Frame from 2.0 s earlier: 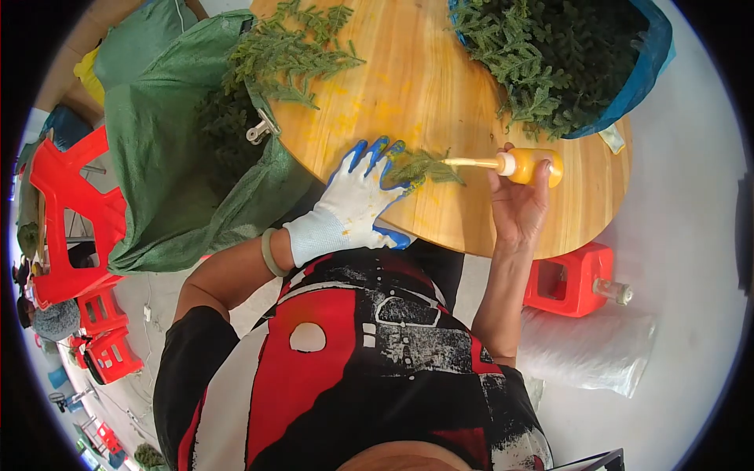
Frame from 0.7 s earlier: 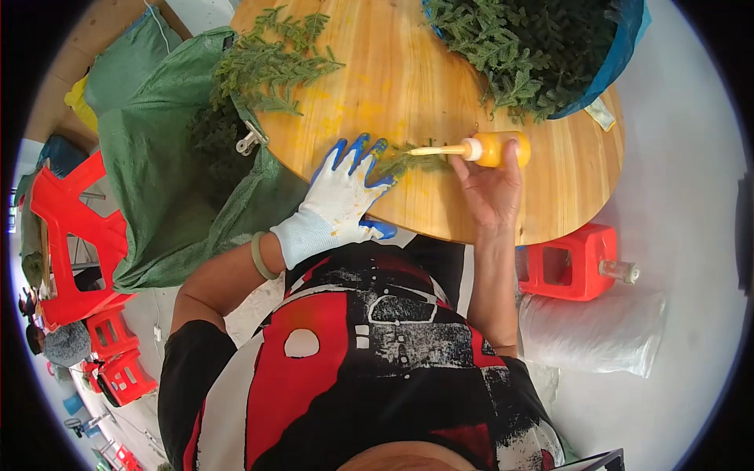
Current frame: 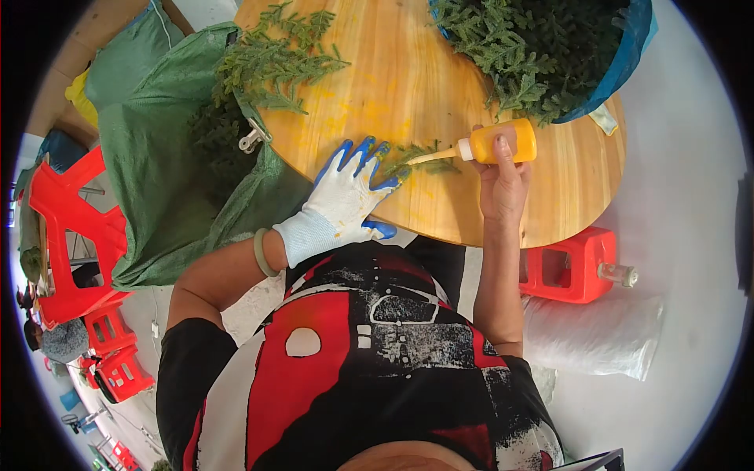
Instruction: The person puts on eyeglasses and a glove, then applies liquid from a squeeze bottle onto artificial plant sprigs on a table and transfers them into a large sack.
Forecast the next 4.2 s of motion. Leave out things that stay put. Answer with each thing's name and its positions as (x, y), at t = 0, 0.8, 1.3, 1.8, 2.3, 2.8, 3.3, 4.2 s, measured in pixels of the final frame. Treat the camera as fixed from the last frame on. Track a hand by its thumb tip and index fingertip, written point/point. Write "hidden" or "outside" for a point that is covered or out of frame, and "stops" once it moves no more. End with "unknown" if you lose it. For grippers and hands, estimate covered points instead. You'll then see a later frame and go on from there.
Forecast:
yellow squeeze bottle: (501, 142) (505, 142) (524, 150) (542, 171) (566, 196) (581, 199) (587, 218) (586, 214)
green artificial sprig: (418, 159) (418, 159) (418, 159) (418, 159) (418, 159) (353, 109) (291, 107) (291, 107)
left hand: (389, 229)/(394, 175) (390, 227)/(394, 175) (391, 228)/(399, 172) (389, 229)/(392, 176) (389, 219)/(383, 160) (437, 161)/(423, 119) (466, 64)/(449, 54) (439, 168)/(452, 134)
right hand: (502, 142)/(500, 131) (507, 141)/(505, 132) (527, 146)/(525, 141) (546, 168)/(543, 163) (570, 191)/(568, 184) (598, 205)/(588, 188) (604, 224)/(591, 204) (603, 221)/(585, 199)

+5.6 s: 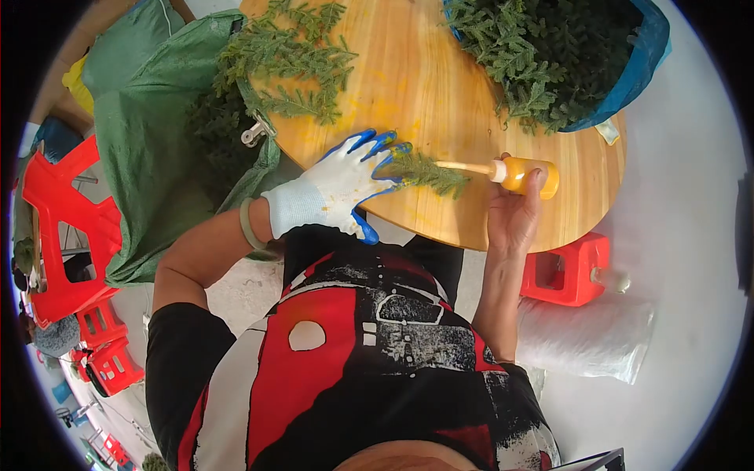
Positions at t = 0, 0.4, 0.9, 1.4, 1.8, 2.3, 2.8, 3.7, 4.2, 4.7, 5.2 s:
yellow squeeze bottle: (525, 175) (514, 174) (510, 175) (514, 178) (530, 188) (553, 206) (563, 216) (577, 229) (583, 234) (586, 238) (511, 172)
green artificial sprig: hidden hidden hidden hidden hidden hidden hidden hidden (494, 172) (473, 179) (446, 171)
left hand: (377, 241)/(397, 176) (379, 236)/(395, 176) (379, 235)/(397, 176) (379, 234)/(400, 176) (380, 233)/(401, 176) (380, 232)/(406, 177) (385, 233)/(409, 178) (509, 137)/(484, 119) (474, 204)/(446, 193) (466, 170)/(469, 159) (420, 172)/(401, 145)
right hand: (540, 172)/(523, 160) (517, 170)/(516, 156) (512, 170)/(513, 157) (515, 174)/(516, 160) (534, 183)/(533, 170) (557, 202)/(555, 191) (571, 213)/(565, 203) unknown

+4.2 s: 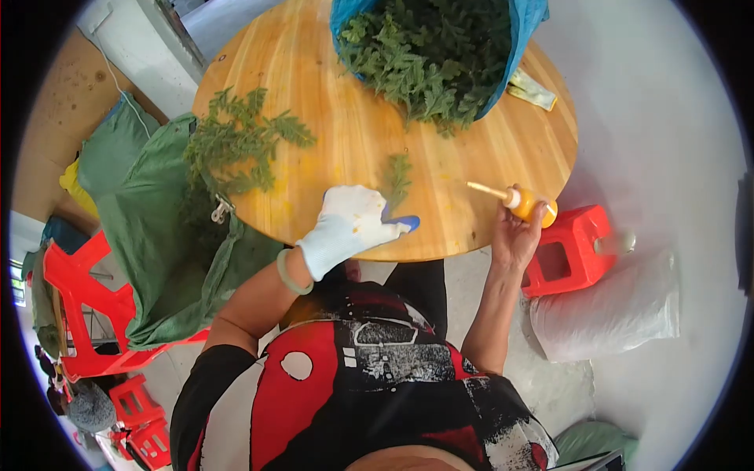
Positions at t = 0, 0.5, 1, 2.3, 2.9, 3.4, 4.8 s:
yellow squeeze bottle: (531, 206) (533, 208) (421, 176) (444, 183) (399, 167) (402, 171) (434, 169)
green artificial sprig: (396, 183) (389, 196) (358, 197) (347, 202) stops
left hand: (390, 217)/(364, 216) (380, 191)/(381, 181) (336, 206)/(317, 190) (326, 260)/(341, 219) (323, 264)/(337, 219) (324, 261)/(329, 212) (328, 265)/(333, 219)
right hand: (543, 206)/(528, 195) (553, 208)/(529, 191) (440, 164)/(417, 165) (465, 175)/(435, 168) (408, 154)/(393, 156) (410, 160)/(395, 163) (436, 164)/(431, 158)

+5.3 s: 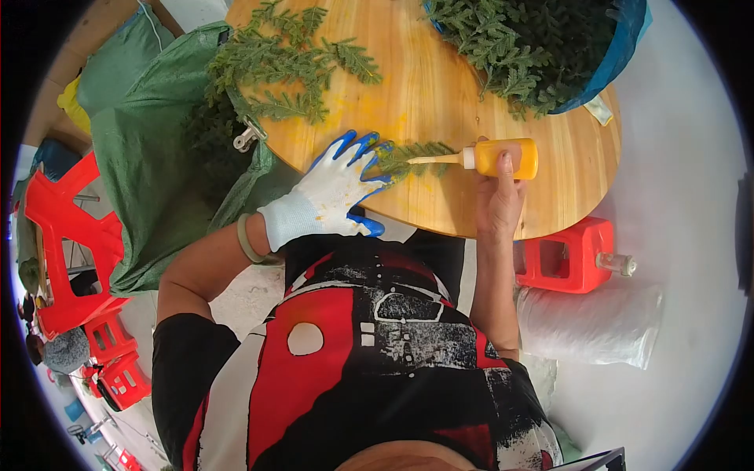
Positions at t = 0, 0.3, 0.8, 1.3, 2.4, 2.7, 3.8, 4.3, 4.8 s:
yellow squeeze bottle: (503, 158) (507, 161) (528, 174) (540, 177) (533, 165) (540, 167) (561, 182) (564, 185) (569, 187)
green artificial sprig: (413, 159) (413, 159) (413, 159) (413, 159) (427, 154) (427, 154) (407, 102) hidden hidden
pile of green artificial sprigs: (271, 55) (271, 55) (271, 55) (271, 55) (271, 55) (271, 55) (271, 55) (265, 41) (251, 59)
right hand: (504, 154)/(501, 143) (508, 156)/(508, 145) (531, 171)/(529, 160) (546, 173)/(541, 164) (539, 163)/(533, 156) (544, 163)/(540, 159) (571, 181)/(565, 168) (577, 184)/(567, 172) (585, 188)/(572, 173)

